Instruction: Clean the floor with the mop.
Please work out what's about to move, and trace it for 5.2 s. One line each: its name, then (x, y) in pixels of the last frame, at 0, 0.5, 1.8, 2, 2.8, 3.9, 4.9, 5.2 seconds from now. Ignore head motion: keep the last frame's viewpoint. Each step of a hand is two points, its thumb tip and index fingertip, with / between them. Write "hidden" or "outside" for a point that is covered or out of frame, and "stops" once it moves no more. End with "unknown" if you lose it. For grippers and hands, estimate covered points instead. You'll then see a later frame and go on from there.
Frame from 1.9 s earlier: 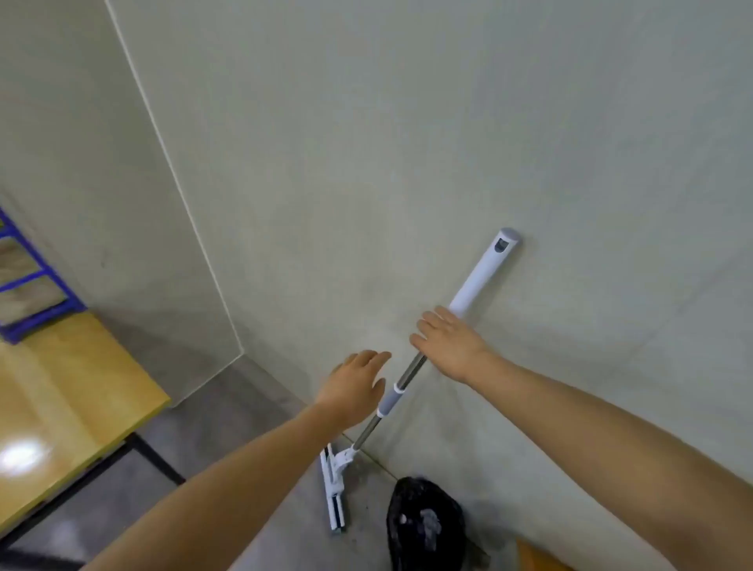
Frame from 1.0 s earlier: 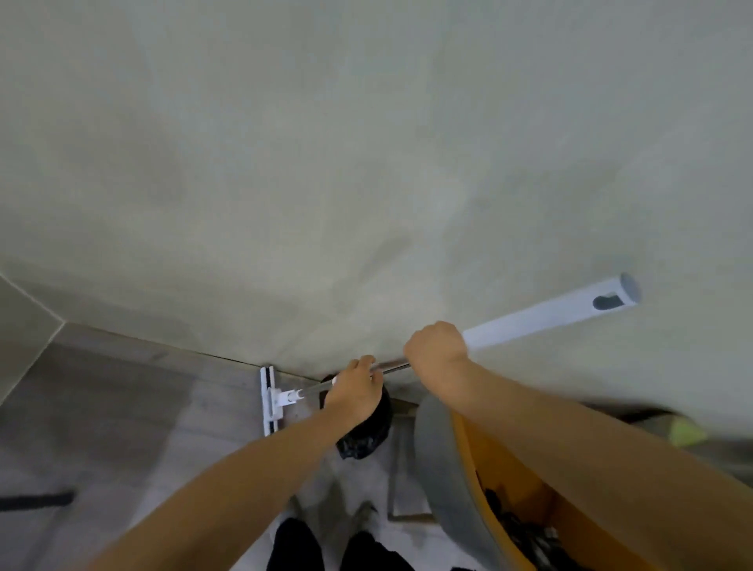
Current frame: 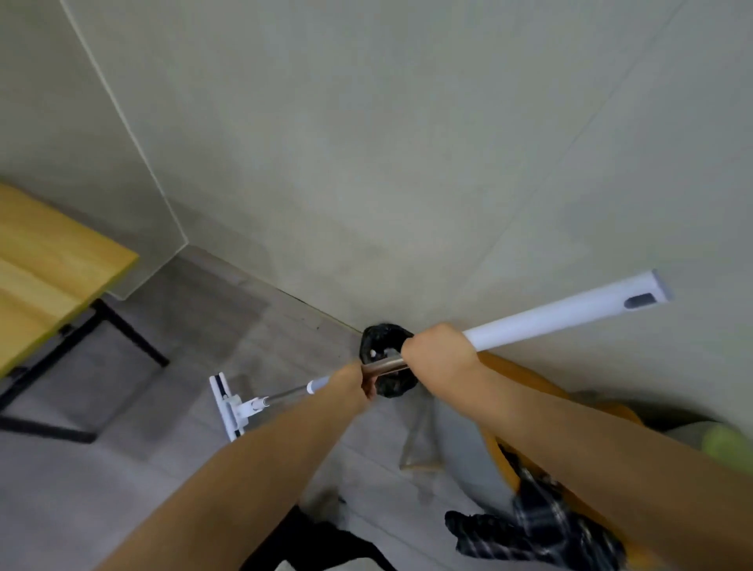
white mop with metal pole: (337, 379) outside outside outside hidden hidden hidden hidden
left hand: (364, 365)/(369, 374) (222, 531)/(223, 538) outside outside outside unknown
right hand: (426, 350)/(420, 356) (271, 498)/(271, 498) outside outside outside unknown

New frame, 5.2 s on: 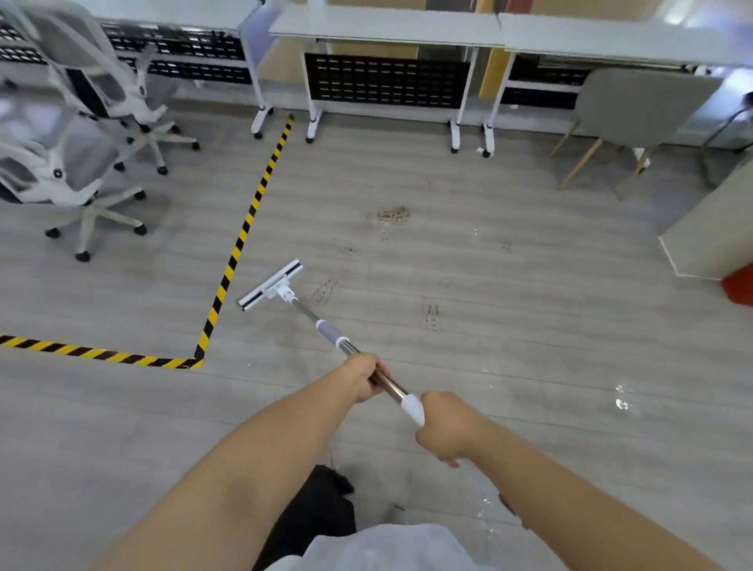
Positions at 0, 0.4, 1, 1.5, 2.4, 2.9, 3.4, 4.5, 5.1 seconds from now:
white mop with metal pole: (349, 350) (304, 232) (310, 129) (304, 79) (304, 28) (293, 54) (288, 80) (280, 121) (278, 132)
left hand: (375, 369)/(378, 362) (331, 264)/(334, 257) (327, 158)/(331, 153) (318, 108)/(321, 102) (314, 56)/(313, 47) (293, 78)/(292, 71) (289, 96)/(290, 99) (280, 141)/(283, 140) (278, 152)/(281, 153)
right hand: (434, 433)/(425, 427) (352, 273)/(350, 276) (336, 144)/(335, 150) (319, 89)/(318, 88) (302, 33)/(300, 31) (281, 63)/(281, 65) (275, 87)/(276, 95) (260, 141)/(263, 144) (260, 155)/(264, 158)

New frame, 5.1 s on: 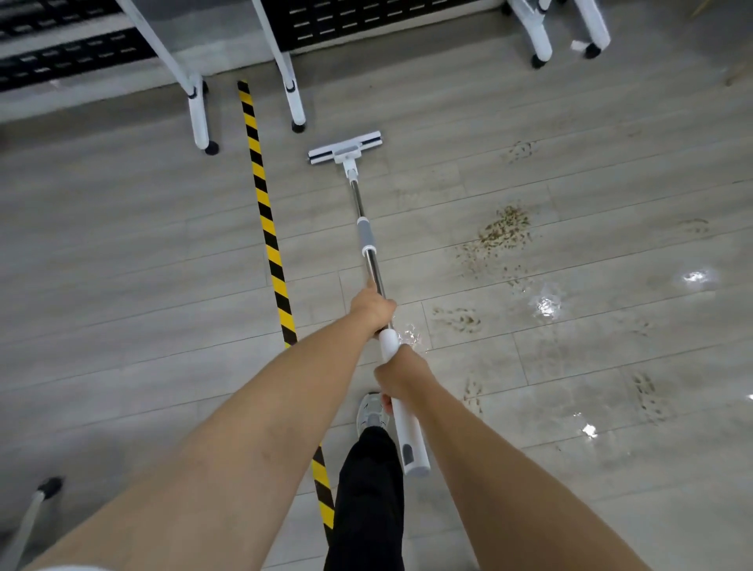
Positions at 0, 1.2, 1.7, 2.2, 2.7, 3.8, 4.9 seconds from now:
white mop with metal pole: (372, 261) (417, 446) (415, 454) outside outside outside outside
left hand: (390, 306)/(382, 292) (441, 493)/(431, 463) (439, 493)/(431, 462) outside outside outside outside
right hand: (390, 374)/(390, 363) outside outside outside outside outside outside

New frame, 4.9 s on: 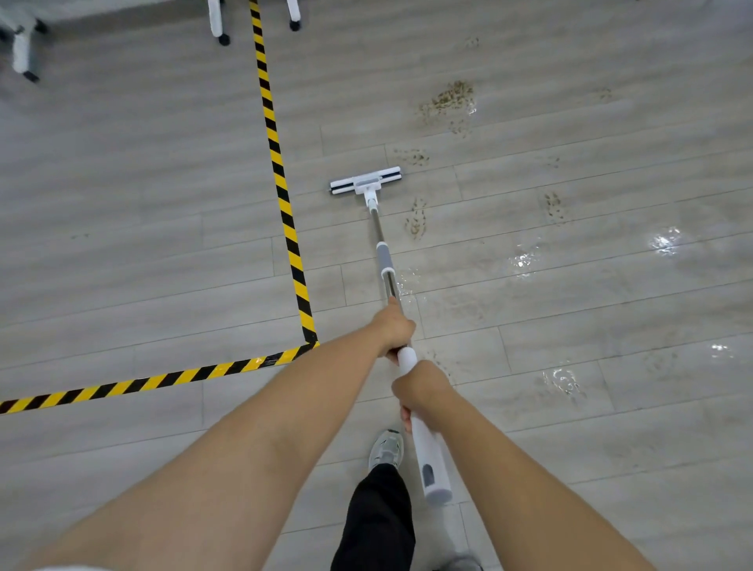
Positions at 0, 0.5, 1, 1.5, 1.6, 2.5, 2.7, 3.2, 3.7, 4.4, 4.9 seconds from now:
white mop with metal pole: (391, 281) (424, 390) outside outside (456, 569) outside outside outside outside outside outside
left hand: (405, 326)/(399, 306) (443, 432)/(432, 404) outside outside outside/(456, 555) outside outside outside outside outside outside
right hand: (411, 393)/(406, 387) (452, 525)/(444, 515) outside outside outside outside outside outside outside outside outside

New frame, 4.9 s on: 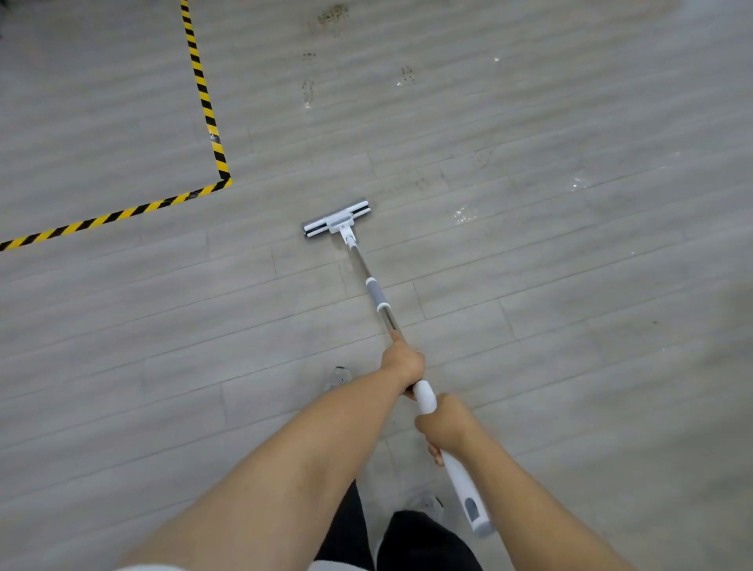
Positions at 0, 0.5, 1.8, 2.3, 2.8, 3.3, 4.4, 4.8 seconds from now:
white mop with metal pole: (387, 316) (373, 277) (294, 13) outside outside outside outside outside
left hand: (411, 360)/(394, 329) (390, 319)/(378, 298) (308, 45)/(307, 49) outside outside outside outside outside
right hand: (431, 425)/(430, 418) (395, 376)/(394, 372) (300, 43)/(301, 52) outside outside outside outside outside

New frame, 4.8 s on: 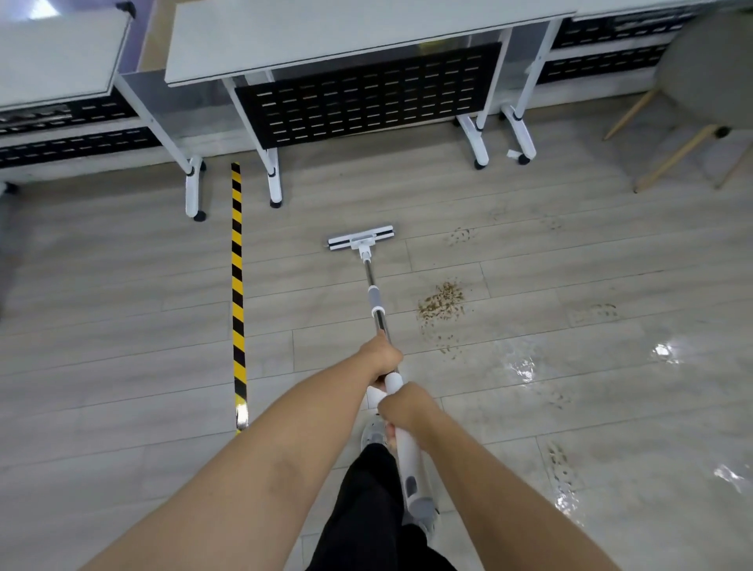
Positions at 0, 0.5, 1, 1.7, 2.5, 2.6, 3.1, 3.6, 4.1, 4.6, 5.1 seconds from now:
white mop with metal pole: (380, 319) (386, 313) (363, 250) (343, 177) (376, 239) (384, 263) (422, 414) (402, 357) (379, 272) (398, 307) (447, 468)
left hand: (395, 356)/(389, 345) (404, 350)/(399, 342) (372, 284)/(371, 287) (352, 211)/(354, 214) (387, 268)/(384, 268) (396, 294)/(392, 291) (440, 462)/(432, 441) (417, 401)/(412, 384) (389, 308)/(388, 301) (410, 348)/(409, 334) (461, 508)/(454, 487)
right hand: (393, 414)/(387, 409) (403, 408)/(400, 404) (368, 326)/(368, 327) (346, 233)/(347, 235) (391, 305)/(390, 305) (401, 337)/(400, 337) (447, 540)/(445, 528) (415, 461)/(412, 455) (387, 345)/(385, 339) (412, 395)/(410, 396) outside

